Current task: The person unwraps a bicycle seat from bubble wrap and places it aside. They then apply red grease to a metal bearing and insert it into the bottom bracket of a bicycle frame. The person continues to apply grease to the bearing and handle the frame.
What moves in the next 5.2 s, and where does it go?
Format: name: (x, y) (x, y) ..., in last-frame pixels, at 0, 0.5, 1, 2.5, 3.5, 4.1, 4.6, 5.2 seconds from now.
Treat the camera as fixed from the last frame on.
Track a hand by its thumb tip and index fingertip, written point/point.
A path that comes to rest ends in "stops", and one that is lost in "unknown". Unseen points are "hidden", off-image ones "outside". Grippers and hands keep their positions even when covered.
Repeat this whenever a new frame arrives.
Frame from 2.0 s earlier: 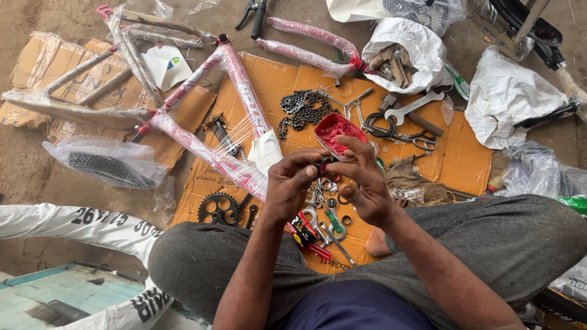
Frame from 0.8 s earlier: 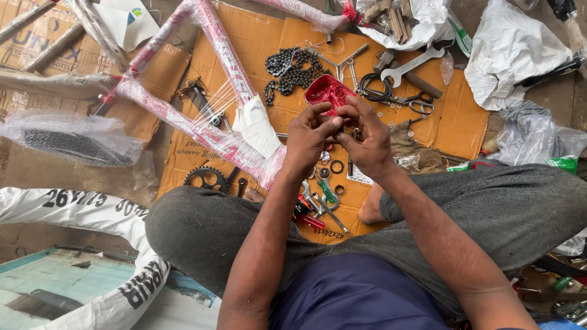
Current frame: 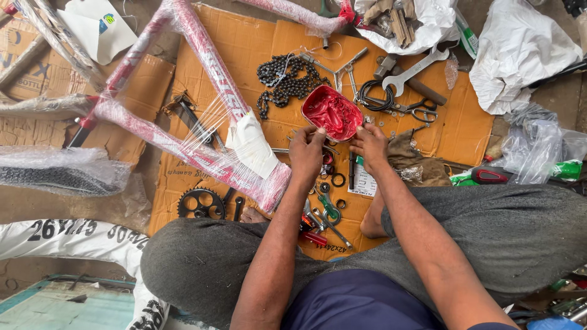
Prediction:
tub of red grease: (332, 113) (336, 109) (414, 103) outside (475, 103) stops
plastic-wrapped red bicycle fork: (312, 16) (312, 16) (312, 16) (312, 16) (312, 16) (312, 16) (312, 16) outside
brown cloth rag: (415, 160) (415, 160) (415, 160) hidden (441, 176) (430, 157) (408, 161) (399, 152)
left hand: (322, 130)/(319, 129) (345, 138)/(341, 137) (362, 138)/(352, 136) (584, 155)/(576, 138) (431, 170)/(416, 160) (418, 142)/(420, 146) (369, 57)/(365, 46) (326, 21)/(324, 14)
right hand: (358, 131)/(362, 127) (360, 121)/(362, 116) (448, 118)/(455, 113) outside (421, 186)/(421, 180) (413, 186)/(427, 162) (413, 171)/(412, 165) (399, 55)/(401, 30)

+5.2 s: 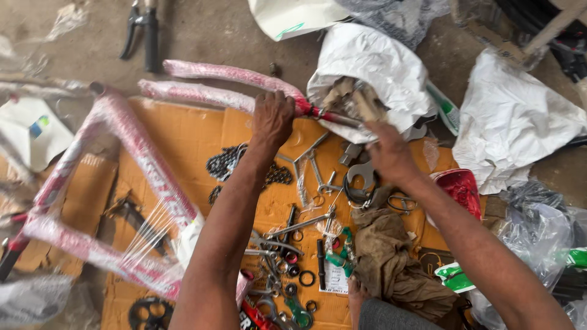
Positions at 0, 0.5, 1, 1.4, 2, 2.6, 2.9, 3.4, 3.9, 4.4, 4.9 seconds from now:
plastic-wrapped red bicycle fork: (249, 90) (227, 164) outside outside outside outside outside outside (273, 256) (271, 235) (254, 221)
plastic-wrapped red bicycle frame: (96, 202) (96, 202) (96, 202) (96, 202) (96, 202) (96, 202) (96, 202) (96, 202) (96, 202) (109, 200) (78, 208)
left hand: (288, 112)/(285, 105) (260, 129)/(261, 124) (255, 288)/(234, 269) (221, 329)/(202, 293) outside/(219, 322) outside/(270, 308) outside/(272, 308) (261, 305)/(240, 283) (221, 272)/(230, 275) (215, 283)/(223, 262) (182, 317)/(197, 269)
right hand: (366, 147)/(364, 123) (429, 154)/(489, 55) (291, 252)/(266, 223) (284, 279)/(284, 266) (281, 288)/(281, 290) (280, 234)/(263, 217) (286, 223)/(272, 210) (263, 236)/(263, 234) (275, 197)/(259, 194) (281, 188)/(269, 185) (282, 170)/(267, 168)

